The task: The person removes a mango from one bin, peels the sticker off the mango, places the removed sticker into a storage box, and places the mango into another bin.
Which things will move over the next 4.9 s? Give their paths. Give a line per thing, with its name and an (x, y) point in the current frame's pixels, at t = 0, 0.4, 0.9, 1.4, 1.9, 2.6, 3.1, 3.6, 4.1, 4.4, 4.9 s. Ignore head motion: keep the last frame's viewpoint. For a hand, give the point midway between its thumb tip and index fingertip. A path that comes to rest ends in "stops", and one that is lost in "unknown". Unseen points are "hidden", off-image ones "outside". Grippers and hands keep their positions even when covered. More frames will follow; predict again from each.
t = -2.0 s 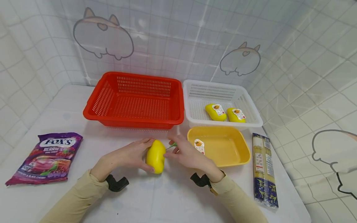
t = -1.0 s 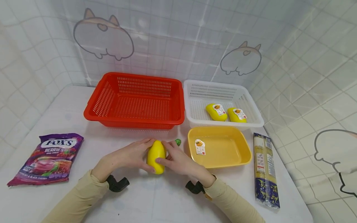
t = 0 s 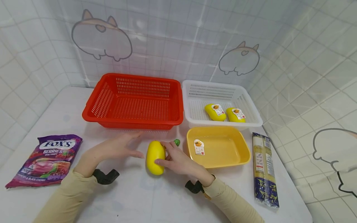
plain yellow mango: (155, 158) (155, 158) (155, 158) (155, 158) (155, 159) (153, 160) (153, 161) (151, 159) (151, 158) (151, 156) (149, 150)
left hand: (141, 143) (133, 140) (118, 130) (94, 110) (85, 108) stops
right hand: (151, 151) (151, 151) (151, 153) (151, 154) (150, 155) (147, 156) (146, 157) (146, 156) (146, 153) (145, 150) (144, 144)

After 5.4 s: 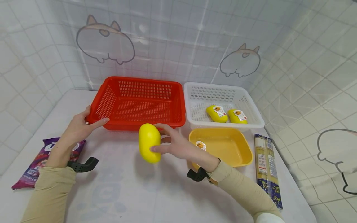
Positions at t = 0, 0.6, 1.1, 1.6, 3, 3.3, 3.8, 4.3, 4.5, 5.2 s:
plain yellow mango: (150, 143) (146, 132) (142, 124) (137, 116) (133, 98) (133, 95) (138, 96) (142, 100) (143, 103) (144, 108)
right hand: (145, 138) (142, 127) (137, 117) (131, 109) (125, 92) (127, 88) (132, 89) (137, 94) (137, 97) (137, 103)

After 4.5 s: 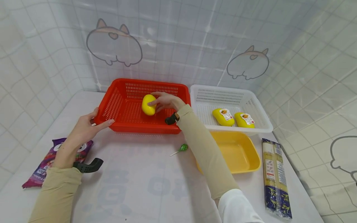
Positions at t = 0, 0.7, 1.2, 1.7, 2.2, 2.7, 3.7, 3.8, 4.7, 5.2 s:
right hand: (143, 99) (143, 105) (143, 105) (143, 106) (144, 106) (144, 104) (145, 92) (145, 92) (151, 98) (159, 105)

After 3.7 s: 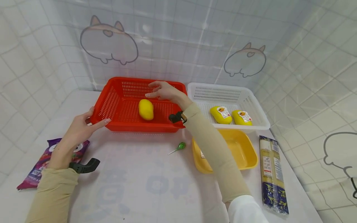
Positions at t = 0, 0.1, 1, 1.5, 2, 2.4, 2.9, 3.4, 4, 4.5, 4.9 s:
right hand: (141, 90) (141, 91) (148, 97) (155, 104) (164, 108) (168, 110) (178, 108) (187, 106) (203, 102) (212, 104) (214, 108)

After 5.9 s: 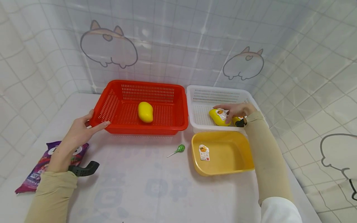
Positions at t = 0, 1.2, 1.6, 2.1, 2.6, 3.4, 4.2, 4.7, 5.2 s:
yellow mango with sticker: (220, 117) (219, 118) (219, 115) (220, 113) (220, 111) (221, 107) (217, 108) (215, 112) (210, 117)
right hand: (215, 116) (215, 115) (214, 113) (216, 110) (215, 108) (216, 104) (213, 105) (211, 108) (206, 113)

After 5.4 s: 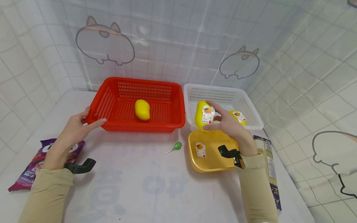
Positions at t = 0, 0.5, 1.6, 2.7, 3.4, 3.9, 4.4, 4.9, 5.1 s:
yellow mango with sticker: (204, 116) (194, 124) (165, 147) (156, 160) stops
left hand: (90, 112) (89, 112) (89, 112) (90, 112) (90, 109) (122, 120) (139, 151) (147, 159) (148, 159)
right hand: (199, 114) (189, 123) (159, 147) (146, 161) (147, 160) (148, 161) (150, 160) (151, 159) (153, 156)

